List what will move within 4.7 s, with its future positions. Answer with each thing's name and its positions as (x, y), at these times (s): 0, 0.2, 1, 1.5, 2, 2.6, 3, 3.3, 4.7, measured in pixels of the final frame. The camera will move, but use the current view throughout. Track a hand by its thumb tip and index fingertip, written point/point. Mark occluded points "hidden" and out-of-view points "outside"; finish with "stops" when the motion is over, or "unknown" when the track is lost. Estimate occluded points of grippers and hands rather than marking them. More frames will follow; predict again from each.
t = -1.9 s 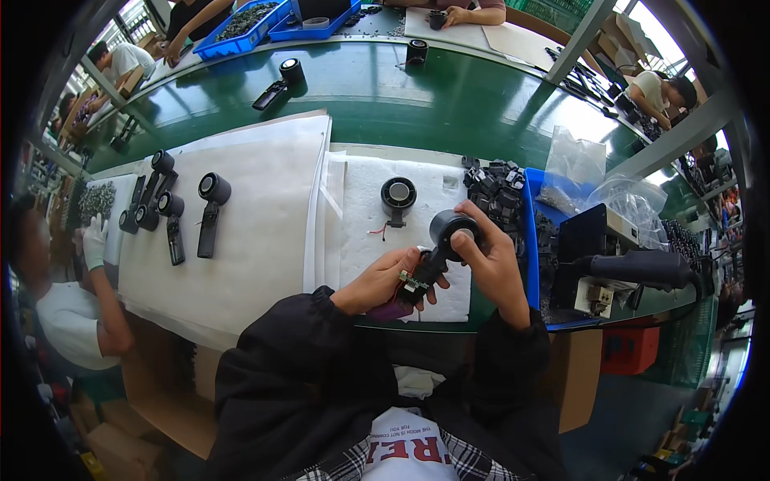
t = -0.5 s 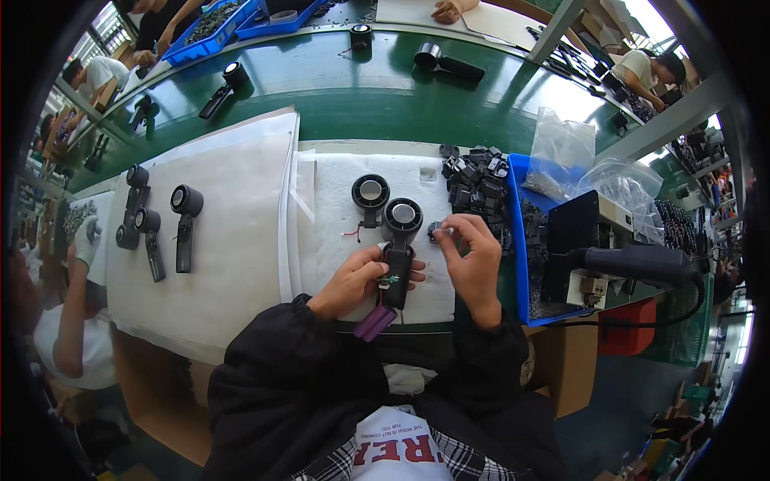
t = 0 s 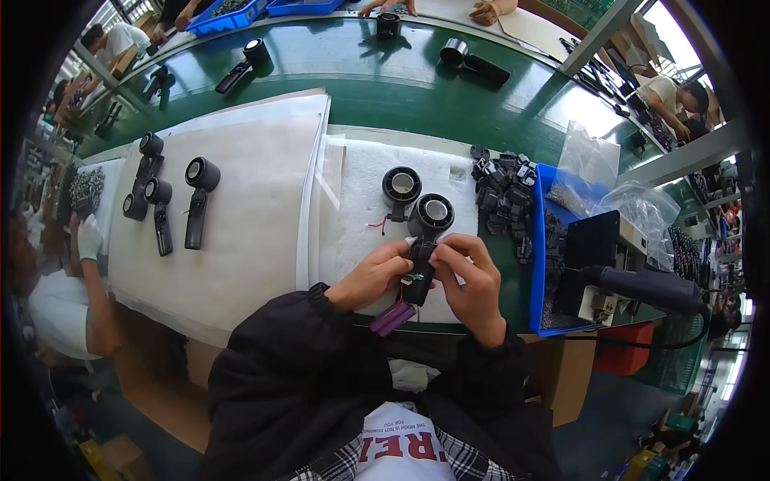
small black plastic hinge cover: (431, 249) (427, 246) (425, 247) (422, 247) (418, 246) (421, 247) (419, 249) (430, 249) (413, 248)
left hand: (409, 265)/(430, 254) (411, 261)/(428, 254) (416, 263)/(429, 260) (411, 262)/(423, 260) (402, 249)/(423, 249) (412, 237)/(430, 251) (408, 235)/(426, 251) (415, 236)/(432, 252) (403, 238)/(415, 253)
right hand: (438, 258)/(440, 249) (431, 258)/(430, 248) (432, 259)/(429, 249) (430, 258)/(427, 248) (428, 256)/(428, 246) (472, 263)/(490, 250) (633, 276)/(647, 266) (657, 348)/(651, 266) (688, 283)/(648, 268)

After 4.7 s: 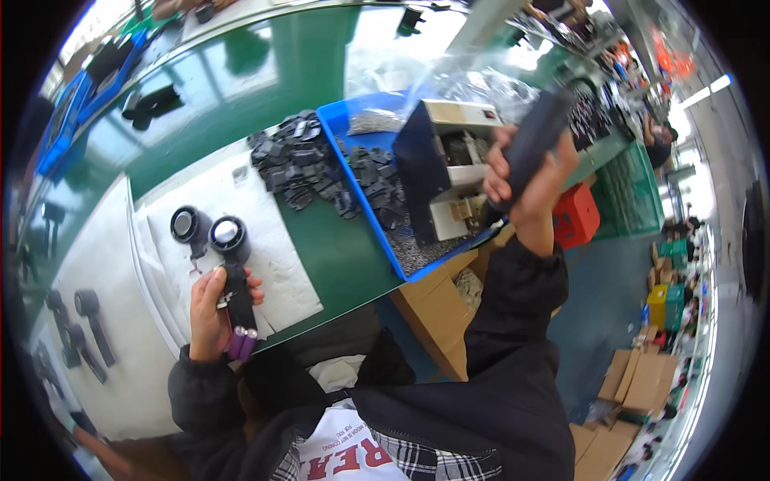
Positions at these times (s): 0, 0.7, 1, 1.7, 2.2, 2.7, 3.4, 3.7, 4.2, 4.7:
black handheld fan with purple battery: (233, 272) (188, 281) (186, 284) (196, 290) (168, 300) (152, 93) (152, 163) (132, 152) (39, 260) (39, 260)
small black plastic hinge cover: (233, 269) (253, 270) (253, 268) (257, 267) (232, 268) hidden hidden hidden hidden hidden
electric screwdriver: (529, 150) (337, 317) (338, 308) (330, 341) (453, 234) (509, 150) hidden hidden hidden (460, 248)
left hand: (216, 267)/(241, 271) (240, 268)/(264, 276) (239, 265)/(265, 274) (245, 265)/(269, 273) (216, 272)/(245, 269) (158, 81)/(171, 85) (177, 155)/(176, 157) (185, 122)/(176, 108) (103, 322)/(82, 316) (115, 341)/(105, 325)
right hand: (578, 127)/(506, 139) (354, 410)/(270, 301) (323, 401)/(251, 291) (304, 449)/(210, 321) (450, 332)/(397, 193) (346, 265)/(341, 265) (335, 248)/(339, 249) (400, 208)/(403, 210) outside/(297, 437) (601, 234)/(518, 190)

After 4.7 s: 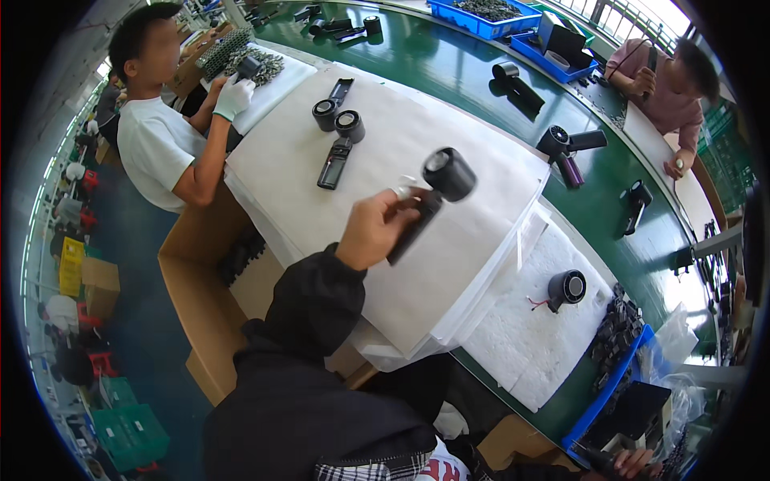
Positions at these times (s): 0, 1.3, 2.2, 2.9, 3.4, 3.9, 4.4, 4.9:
electric screwdriver: (605, 465) (611, 404) (633, 454) (656, 446) stops
black fan with open handle: (430, 202) (557, 353) (296, 121) stops
black fan handle shell: (297, 333) (297, 333) (297, 333) (281, 326) (256, 313) (296, 279) hidden hidden
left hand: (412, 214)/(425, 197) (536, 349)/(544, 341) (284, 136)/(280, 139) (285, 332)/(264, 319) (255, 319)/(249, 315) (247, 247)/(242, 237) (375, 279)/(376, 269) (506, 288)/(510, 281)

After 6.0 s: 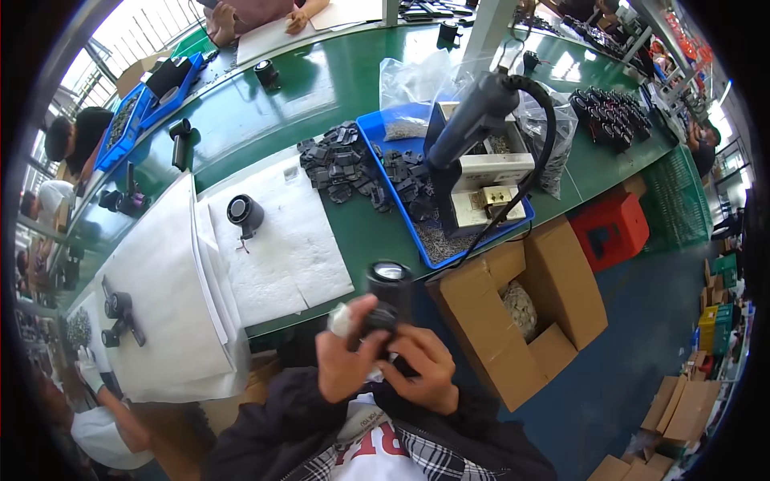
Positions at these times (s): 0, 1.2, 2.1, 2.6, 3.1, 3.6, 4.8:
electric screwdriver: (473, 120) (340, 248) (358, 266) (419, 230) (461, 161) stops
round black fan head: (389, 283) (334, 228) (340, 223) (303, 207) (291, 223) (301, 221) hidden
black fan handle shell: (375, 337) (349, 267) (369, 261) (339, 259) (317, 284) (284, 278) hidden
small black plastic hinge cover: hidden (325, 237) (329, 237) (307, 226) (303, 257) hidden (221, 267)
left hand: (383, 336)/(367, 297) (331, 252)/(320, 223) (337, 251)/(327, 226) (315, 255)/(312, 240) (304, 289)/(300, 277) (284, 280)/(285, 261) (227, 268)/(217, 266)
right hand: (384, 363)/(399, 342) (386, 332)/(371, 192) (414, 356)/(367, 211) (458, 298)/(457, 162) (319, 236)/(337, 204) (298, 239)/(301, 195) unknown

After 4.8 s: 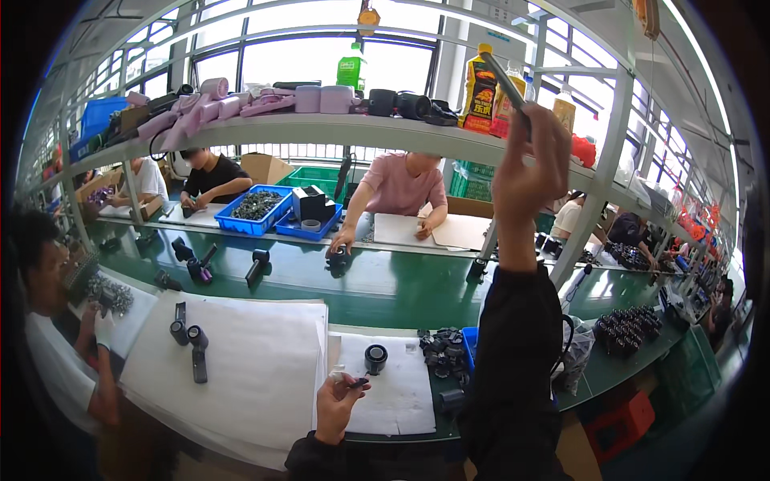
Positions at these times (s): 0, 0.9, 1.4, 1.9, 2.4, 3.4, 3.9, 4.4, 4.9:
round black fan head: hidden (465, 396) (408, 388) (395, 388) (412, 412) (413, 399) (329, 392) (360, 390) (371, 395)
small black plastic hinge cover: (357, 384) (377, 396) (366, 403) (366, 403) (366, 403) (366, 403) (371, 404) stops
black fan handle shell: hidden hidden outside outside (168, 475) (398, 449) (343, 440) (371, 442) (375, 442)
left hand: (359, 386)/(353, 382) (372, 403)/(369, 394) (177, 439)/(180, 437) outside (159, 472)/(155, 463) (386, 416)/(402, 426) (337, 417)/(347, 410) (362, 423)/(370, 412) (371, 427)/(378, 419)
right hand: (514, 120)/(528, 109) (452, 388)/(460, 382) (403, 388)/(404, 378) (407, 395)/(424, 376) (414, 429)/(412, 396) (406, 413)/(415, 379) (380, 404)/(375, 396) (379, 411)/(377, 401) (381, 415)/(377, 407)

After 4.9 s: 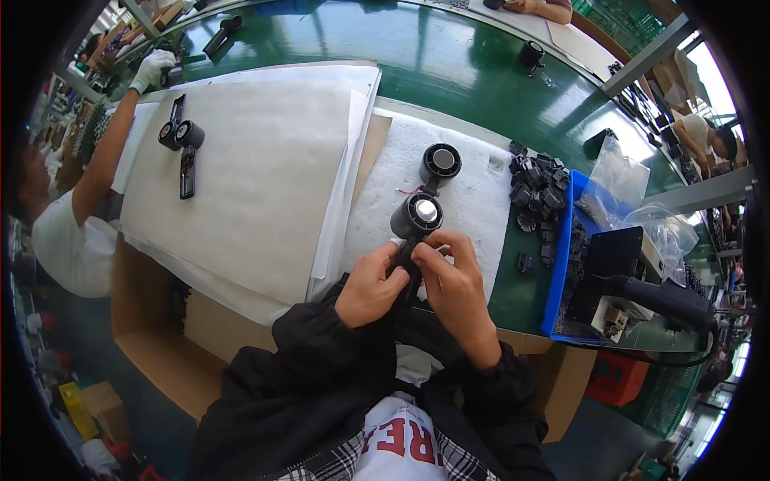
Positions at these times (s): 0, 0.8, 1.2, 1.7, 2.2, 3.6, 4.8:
electric screwdriver: (664, 299) (664, 299) (664, 299) (612, 317) (556, 311) (547, 309) (529, 315)
round black fan head: (417, 216) (433, 214) (424, 217) (458, 216) (462, 219) stops
small black plastic hinge cover: (410, 250) (432, 249) (420, 253) (451, 249) stops
black fan handle shell: (404, 279) (405, 280) (393, 277) (424, 273) (442, 283) (449, 283) (456, 284)
left hand: (402, 272)/(416, 259) (418, 240)/(433, 251) (411, 240)/(424, 254) (445, 239)/(452, 253) (451, 240)/(461, 256) (453, 238)/(463, 256) (455, 243)/(458, 262)
right hand: (421, 263)/(419, 251) (441, 263)/(446, 251) (652, 334)/(669, 321) (663, 375)/(653, 295) (603, 356)/(610, 288) (588, 365)/(596, 286) (558, 386)/(577, 281)

